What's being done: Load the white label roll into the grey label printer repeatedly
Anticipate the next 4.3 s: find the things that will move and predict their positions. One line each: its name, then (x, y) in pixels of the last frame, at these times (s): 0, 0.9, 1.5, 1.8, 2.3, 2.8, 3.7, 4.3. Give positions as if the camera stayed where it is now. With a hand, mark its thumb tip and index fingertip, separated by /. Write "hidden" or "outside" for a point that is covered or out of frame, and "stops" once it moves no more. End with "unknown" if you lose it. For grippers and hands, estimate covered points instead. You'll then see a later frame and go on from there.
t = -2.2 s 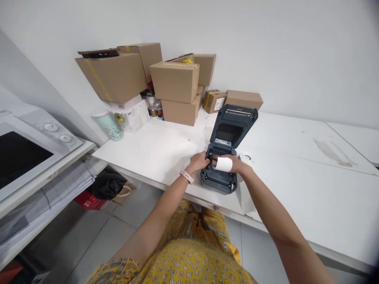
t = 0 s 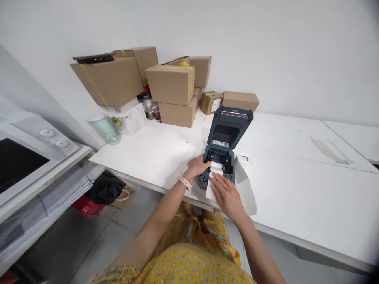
grey label printer: (222, 152) (221, 153) (222, 158) (221, 162) (219, 166) (220, 166) (218, 165) (224, 162)
narrow white label roll: (217, 166) (217, 167) (217, 167) (217, 167) (217, 167) (217, 167) (215, 195) (218, 177)
left hand: (209, 163)/(206, 160) (215, 188)/(197, 165) (215, 191)/(194, 165) (214, 191)/(192, 167) (206, 174)/(192, 162) (207, 180)/(195, 168) (209, 190)/(206, 200) (204, 166)/(210, 160)
right hand: (213, 187)/(209, 178) (251, 155)/(250, 147) (261, 123)/(237, 124) (244, 152)/(230, 149) (228, 179)/(224, 168) (233, 182)/(228, 170) (227, 177)/(218, 171) (242, 176)/(249, 160)

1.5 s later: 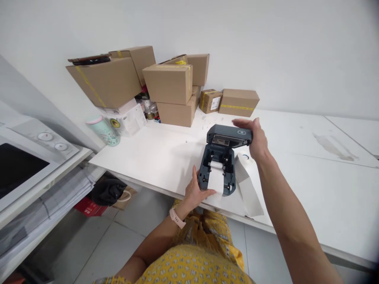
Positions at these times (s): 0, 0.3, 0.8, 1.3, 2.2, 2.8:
grey label printer: (221, 158) (220, 162) (218, 166) (219, 166) (218, 166) (223, 162)
narrow white label roll: (217, 166) (217, 166) (217, 166) (217, 166) (215, 196) (217, 178)
left hand: (214, 191)/(193, 166) (214, 192)/(192, 167) (205, 175)/(191, 163) (206, 181)/(194, 169) (209, 191)/(206, 201) (203, 166)/(209, 160)
right hand: (260, 122)/(236, 123) (243, 152)/(229, 149) (228, 179)/(223, 168) (233, 182)/(227, 170) (226, 177)/(218, 172) (241, 176)/(249, 159)

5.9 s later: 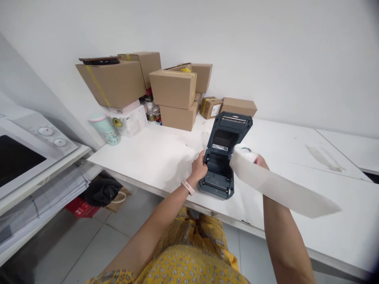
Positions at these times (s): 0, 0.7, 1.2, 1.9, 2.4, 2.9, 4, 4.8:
grey label printer: (223, 155) (222, 154) (221, 154) (222, 155) (223, 155) (222, 157) (219, 169) (220, 169)
wide white label roll: (245, 156) (214, 164) (217, 165) (218, 165) (218, 166) (213, 202) stops
left hand: (204, 166)/(204, 151) (204, 166)/(203, 151) (204, 166)/(203, 151) (204, 166)/(204, 152) (212, 171)/(204, 159) (214, 186)/(204, 168) (205, 177)/(195, 168) (207, 183)/(200, 174)
right hand: (233, 162)/(233, 150) (212, 170)/(211, 156) (208, 192)/(205, 178) (205, 193)/(204, 179) (206, 193)/(204, 179) (260, 146)/(259, 136) (227, 195)/(225, 182) (237, 190)/(225, 184)

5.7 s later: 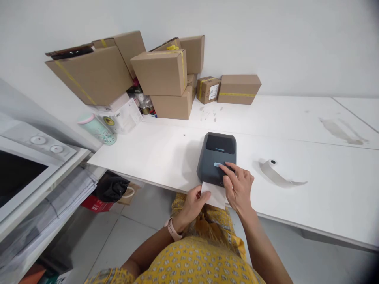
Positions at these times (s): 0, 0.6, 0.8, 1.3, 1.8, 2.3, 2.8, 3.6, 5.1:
grey label printer: (217, 159) (217, 160) (218, 161) (220, 158) (219, 147) stops
wide white label roll: (214, 195) (213, 198) (213, 198) (213, 198) (213, 198) (213, 155) (211, 155) (251, 155) (251, 156)
narrow white label roll: (271, 165) (271, 165) (271, 165) (271, 165) (271, 165) (271, 165) (271, 165) hidden (214, 154)
left hand: (210, 191)/(207, 196) (203, 176)/(198, 162) (204, 177)/(199, 162) (200, 165)/(198, 153) (206, 159)/(202, 149) (204, 156)/(202, 152) stops
right hand: (226, 176)/(220, 168) (230, 181)/(229, 167) (233, 184)/(239, 167) (238, 178)/(242, 158) (237, 104)/(250, 85) (213, 155)/(210, 140) (213, 161)/(207, 140) (251, 160)/(246, 146) (215, 157)/(213, 156)

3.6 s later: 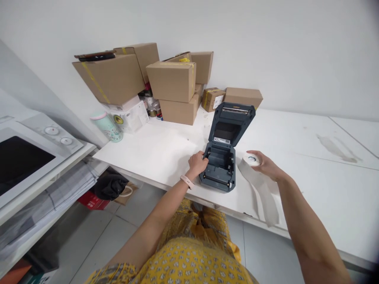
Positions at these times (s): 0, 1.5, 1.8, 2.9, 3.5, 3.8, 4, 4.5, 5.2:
left hand: (204, 159)/(205, 155) (206, 159)/(205, 155) (206, 159)/(205, 155) (208, 160)/(206, 156) (209, 160)/(206, 156) (210, 160)/(206, 156) (210, 160)/(206, 156) (211, 159)/(206, 154) (210, 193)/(217, 190)
right hand: (251, 167)/(247, 152) (217, 161)/(215, 160) (219, 163)/(210, 157) (215, 183)/(208, 175) (218, 185)/(208, 176) (218, 187)/(208, 177) (219, 190)/(209, 177) (215, 192)/(208, 180) (256, 109)/(243, 111)

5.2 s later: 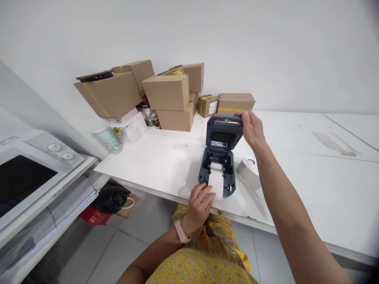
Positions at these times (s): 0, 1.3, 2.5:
grey label printer: (220, 155) (218, 166) (217, 165)
narrow white label roll: (216, 167) (215, 194) (214, 193)
left hand: (210, 198)/(217, 195) (209, 191)/(211, 199) (197, 181)/(199, 180)
right hand: (244, 113)/(234, 116) (236, 187)/(227, 174) (219, 178)/(217, 173)

